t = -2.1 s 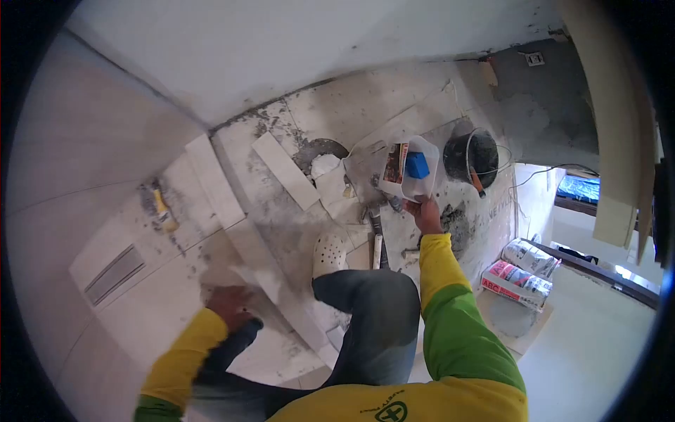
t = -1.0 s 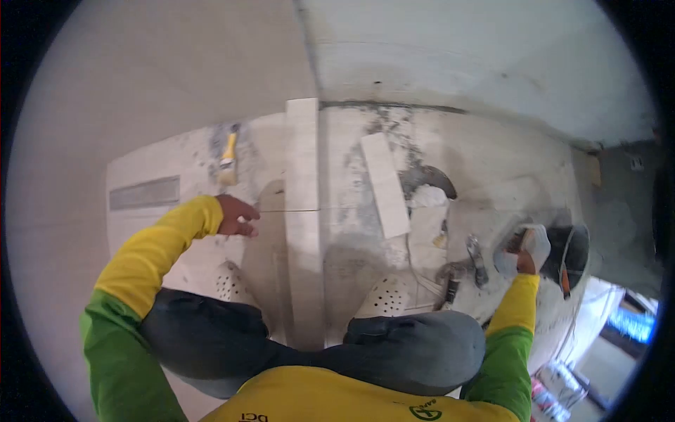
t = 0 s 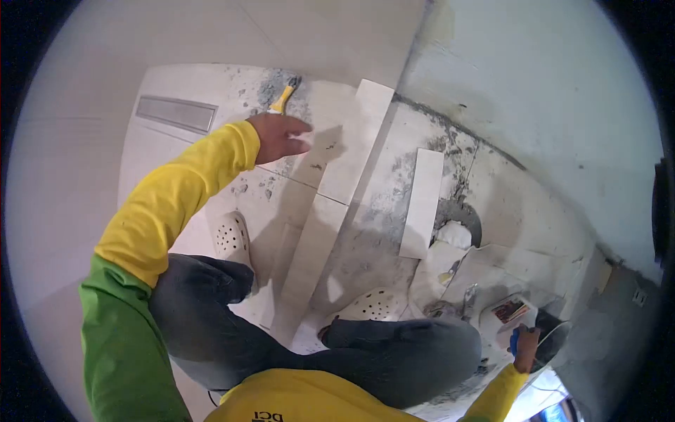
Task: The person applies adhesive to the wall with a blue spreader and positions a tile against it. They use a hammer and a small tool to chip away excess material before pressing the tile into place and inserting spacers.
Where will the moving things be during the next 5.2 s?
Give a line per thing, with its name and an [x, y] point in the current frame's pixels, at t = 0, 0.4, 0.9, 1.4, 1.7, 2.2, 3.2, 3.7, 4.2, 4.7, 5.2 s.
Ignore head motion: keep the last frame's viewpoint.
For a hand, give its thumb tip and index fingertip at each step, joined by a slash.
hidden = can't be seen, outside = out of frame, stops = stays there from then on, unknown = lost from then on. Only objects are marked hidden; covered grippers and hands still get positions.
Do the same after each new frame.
blue sponge: [515, 342] [394, 172] [315, 80] [303, 121] [334, 86] [322, 113] [286, 128] [302, 191] [266, 153] [292, 112] [327, 100]
left hand: [302, 145]/[301, 127] [384, 184]/[389, 178] [323, 90]/[329, 77] [307, 131]/[318, 123] [346, 100]/[350, 88] [327, 125]/[333, 122] [295, 121]/[310, 117] [310, 178]/[323, 179] [273, 134]/[292, 137] [304, 100]/[317, 96] [338, 89]/[343, 83]
right hand: [522, 322]/[529, 327] [395, 178]/[425, 147] [355, 235]/[385, 198] [352, 206]/[379, 180] [345, 225]/[374, 197] [335, 228]/[365, 200] [324, 238]/[366, 200] [330, 225]/[366, 189] [319, 245]/[361, 207] [318, 243]/[356, 209] [337, 240]/[366, 208]

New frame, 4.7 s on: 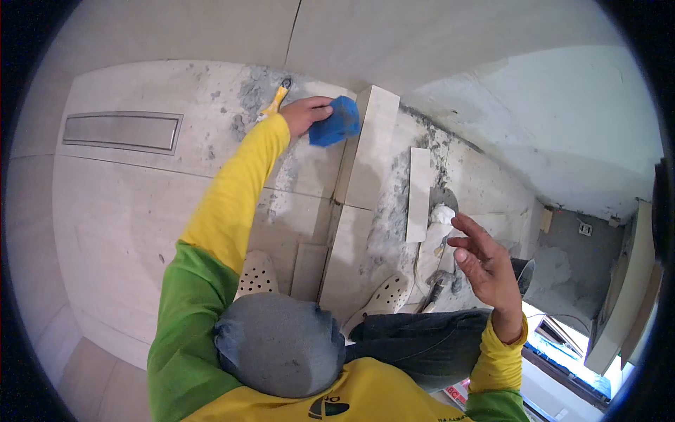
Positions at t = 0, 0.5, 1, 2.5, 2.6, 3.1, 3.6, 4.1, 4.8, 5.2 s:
blue sponge: [334, 121] [356, 109] [350, 103] [318, 193] [313, 208] [585, 275] [496, 279] [506, 278] [523, 276] [442, 171]
left hand: [332, 107]/[337, 101] [353, 95]/[351, 88] [343, 101]/[353, 93] [311, 186]/[314, 174] [312, 202]/[316, 192] [604, 261]/[580, 235] [458, 172]/[428, 138] [319, 95]/[299, 62] [278, 83]/[261, 61] [298, 77]/[288, 69]
right hand: [458, 251]/[462, 217] [458, 244]/[461, 214] [454, 238]/[456, 207] [488, 279]/[494, 241] [495, 281]/[501, 244] [548, 269]/[590, 245] [483, 284]/[496, 267] [493, 262]/[492, 263] [517, 264]/[520, 271] [435, 181]/[440, 155]

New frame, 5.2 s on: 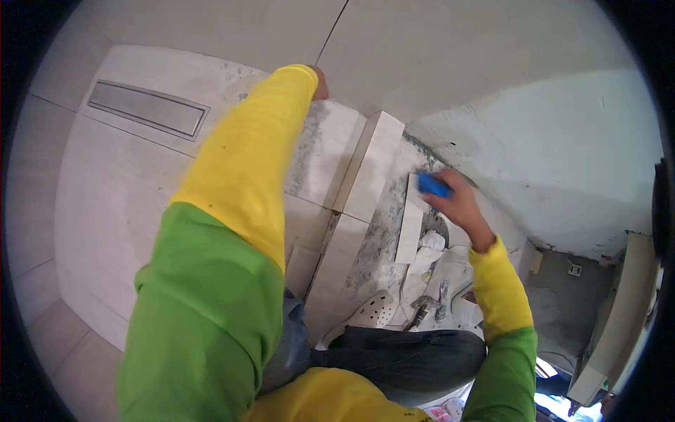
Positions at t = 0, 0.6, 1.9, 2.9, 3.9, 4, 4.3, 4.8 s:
blue sponge: [433, 186] [321, 196] [479, 309] [480, 312] [480, 312] [480, 312] [480, 312] hidden
left hand: [320, 92]/[312, 85] [293, 99]/[282, 91] [223, 93]/[206, 86] [262, 82]/[254, 79] [268, 87]/[267, 77] [273, 88]/[270, 75] [258, 96]/[257, 81] [265, 79]/[269, 67]
right hand: [428, 197]/[434, 175] [339, 194]/[334, 187] [490, 298]/[481, 302] [500, 313]/[497, 314] [521, 329]/[531, 332] [519, 343]/[528, 345] [450, 345]/[449, 343] [416, 345]/[417, 343]

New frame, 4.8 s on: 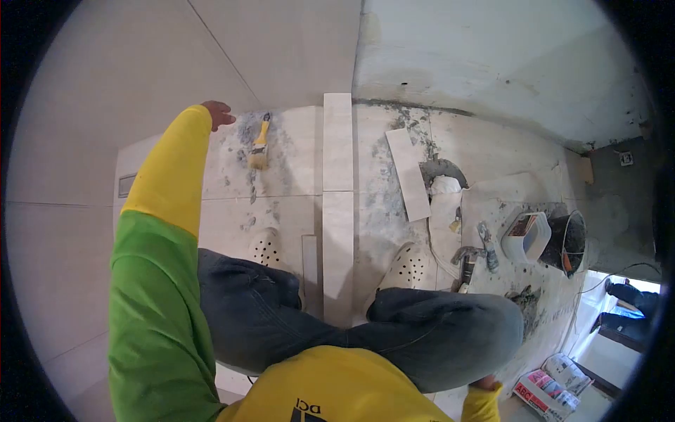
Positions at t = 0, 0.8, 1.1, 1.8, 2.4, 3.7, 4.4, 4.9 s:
black-handled claw hammer: [466, 272] [483, 274] [522, 267] [296, 46] [277, 167] [281, 136] [277, 137] [273, 139]
left hand: [227, 122]/[230, 111] [228, 125]/[236, 109] [231, 103]/[240, 89] [304, 181]/[309, 178] [310, 216]/[316, 189] [316, 165]/[313, 164] [320, 166]/[318, 165] [319, 163]/[319, 162]
right hand: [460, 303]/[462, 300] [476, 292]/[480, 289] [496, 276]/[500, 272] [215, 87]/[225, 76] [236, 171]/[242, 166] [242, 143]/[249, 139] [246, 135]/[246, 130] [247, 130]/[247, 124]

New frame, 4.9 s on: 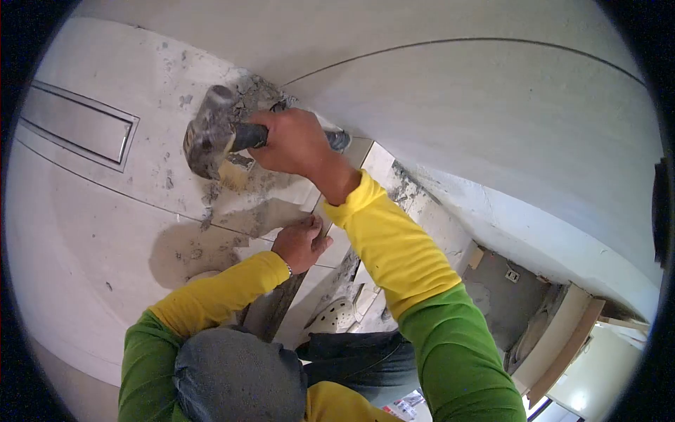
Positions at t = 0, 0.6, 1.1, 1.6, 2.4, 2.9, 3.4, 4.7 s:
black-handled claw hammer: [262, 135] [291, 170] [446, 294] [440, 300] [428, 280] [428, 288] [432, 291] [434, 298]
left hand: [329, 239]/[318, 222] [317, 244]/[319, 226] [366, 192]/[353, 171] [363, 188]/[348, 161] [341, 177]/[341, 163] [313, 204]/[325, 192] [323, 193]/[331, 179] [331, 241]/[333, 203]
right hand: [258, 140]/[261, 127] [277, 183]/[279, 165] [435, 292]/[442, 285] [429, 300]/[432, 300] [419, 289]/[425, 282] [418, 294]/[423, 290] [421, 293]/[426, 288] [422, 301]/[428, 298]

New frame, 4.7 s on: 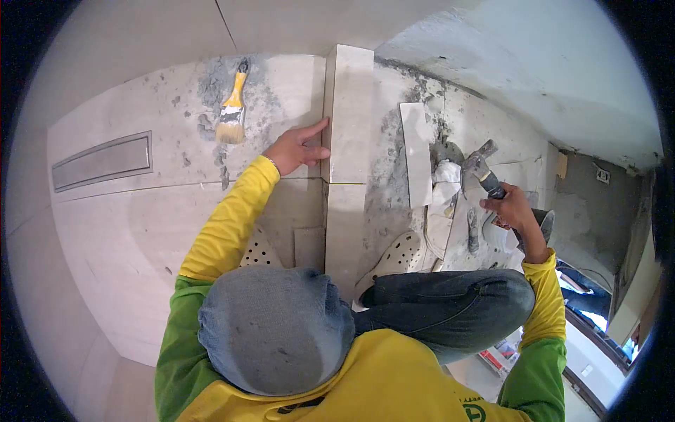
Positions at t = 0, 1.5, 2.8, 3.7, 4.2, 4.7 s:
black-handled claw hammer: [496, 192] [497, 197] [502, 212] [438, 253] stops
left hand: [330, 150]/[327, 117] [324, 144]/[325, 118] [298, 202]/[313, 194] [576, 278]/[586, 259] [480, 293]/[491, 275] [495, 250]/[500, 239]
right hand: [485, 201]/[493, 198] [490, 212]/[497, 206] [498, 226]/[505, 221] [469, 269]/[471, 267] [465, 278]/[466, 277] [511, 266]/[508, 274]

